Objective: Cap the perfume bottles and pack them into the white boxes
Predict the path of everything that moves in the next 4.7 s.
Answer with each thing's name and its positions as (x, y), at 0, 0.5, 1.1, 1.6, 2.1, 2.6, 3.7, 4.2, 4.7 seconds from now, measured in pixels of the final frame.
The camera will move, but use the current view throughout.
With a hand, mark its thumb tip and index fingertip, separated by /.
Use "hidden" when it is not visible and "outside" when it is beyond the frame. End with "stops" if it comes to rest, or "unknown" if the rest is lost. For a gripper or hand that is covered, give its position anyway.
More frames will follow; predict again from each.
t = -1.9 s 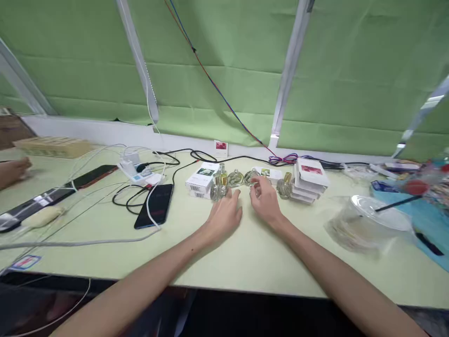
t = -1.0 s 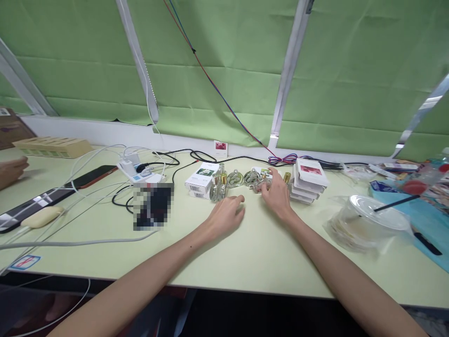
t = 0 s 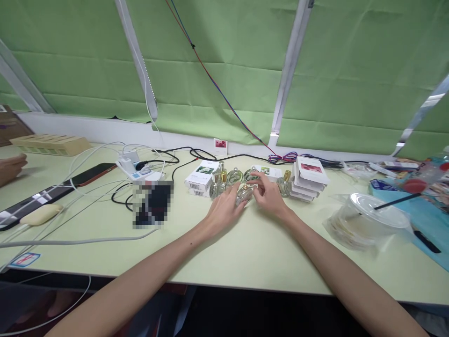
small gold spray pump: hidden hidden (268, 184) (262, 185) (264, 186) (260, 185) (251, 179) (244, 186) (244, 186)
right hand: (256, 189)/(250, 176) (270, 178)/(267, 175) (268, 187)/(264, 180) (262, 189)/(258, 181) (266, 189)/(259, 178) (265, 190)/(258, 178) (254, 179)/(249, 181) (248, 184)/(242, 185) (247, 185)/(242, 186)

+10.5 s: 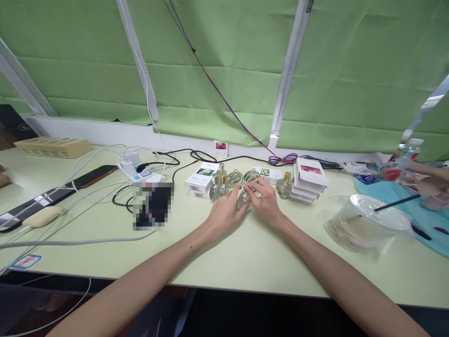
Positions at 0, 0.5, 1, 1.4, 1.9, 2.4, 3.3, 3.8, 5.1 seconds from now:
left hand: (247, 204)/(243, 190) (246, 213)/(246, 186) (243, 202)/(240, 181) (245, 205)/(240, 179) (246, 204)/(241, 184) (245, 203)/(241, 186) (242, 202)/(240, 181) (246, 207)/(241, 180) (240, 200)/(243, 188)

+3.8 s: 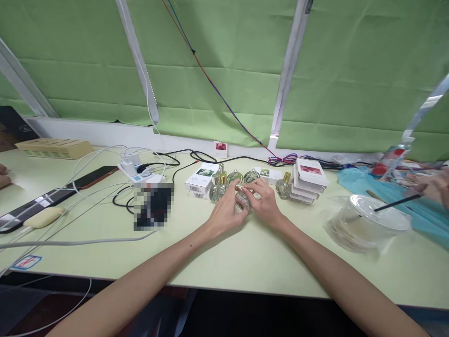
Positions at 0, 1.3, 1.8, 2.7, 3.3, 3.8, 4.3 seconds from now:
left hand: (246, 208)/(240, 180) (240, 200)/(243, 188) (241, 209)/(244, 182) (244, 207)/(243, 184) (245, 206)/(248, 194) stops

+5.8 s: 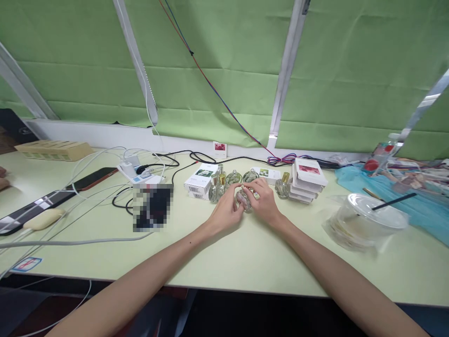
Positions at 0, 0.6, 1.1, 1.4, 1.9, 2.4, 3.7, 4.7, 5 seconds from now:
left hand: (242, 205)/(243, 187) (244, 203)/(243, 187) (243, 201)/(242, 192) (244, 202)/(242, 195) (244, 202)/(241, 196) (244, 202)/(241, 196) (242, 200)/(240, 194) stops
right hand: (245, 188)/(240, 187) (245, 188)/(240, 183) (244, 189)/(240, 184) (244, 190)/(239, 184) (244, 190)/(239, 184) (243, 190)/(239, 184) (243, 191)/(239, 181) (260, 181)/(254, 175) (262, 187)/(256, 182)

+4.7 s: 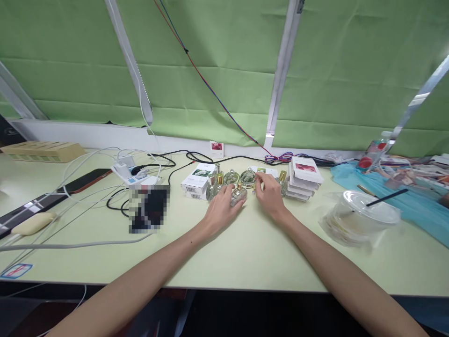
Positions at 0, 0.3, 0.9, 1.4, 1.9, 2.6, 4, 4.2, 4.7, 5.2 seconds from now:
gold perfume cap: hidden (255, 189) (257, 186) (253, 181) (250, 183) (252, 177) (244, 184) stops
right hand: (257, 180)/(251, 175) (259, 186)/(253, 181) (257, 189)/(252, 185) (250, 177)/(251, 180) (251, 177)/(250, 183) (252, 177)/(250, 172) (242, 190)/(238, 181) stops

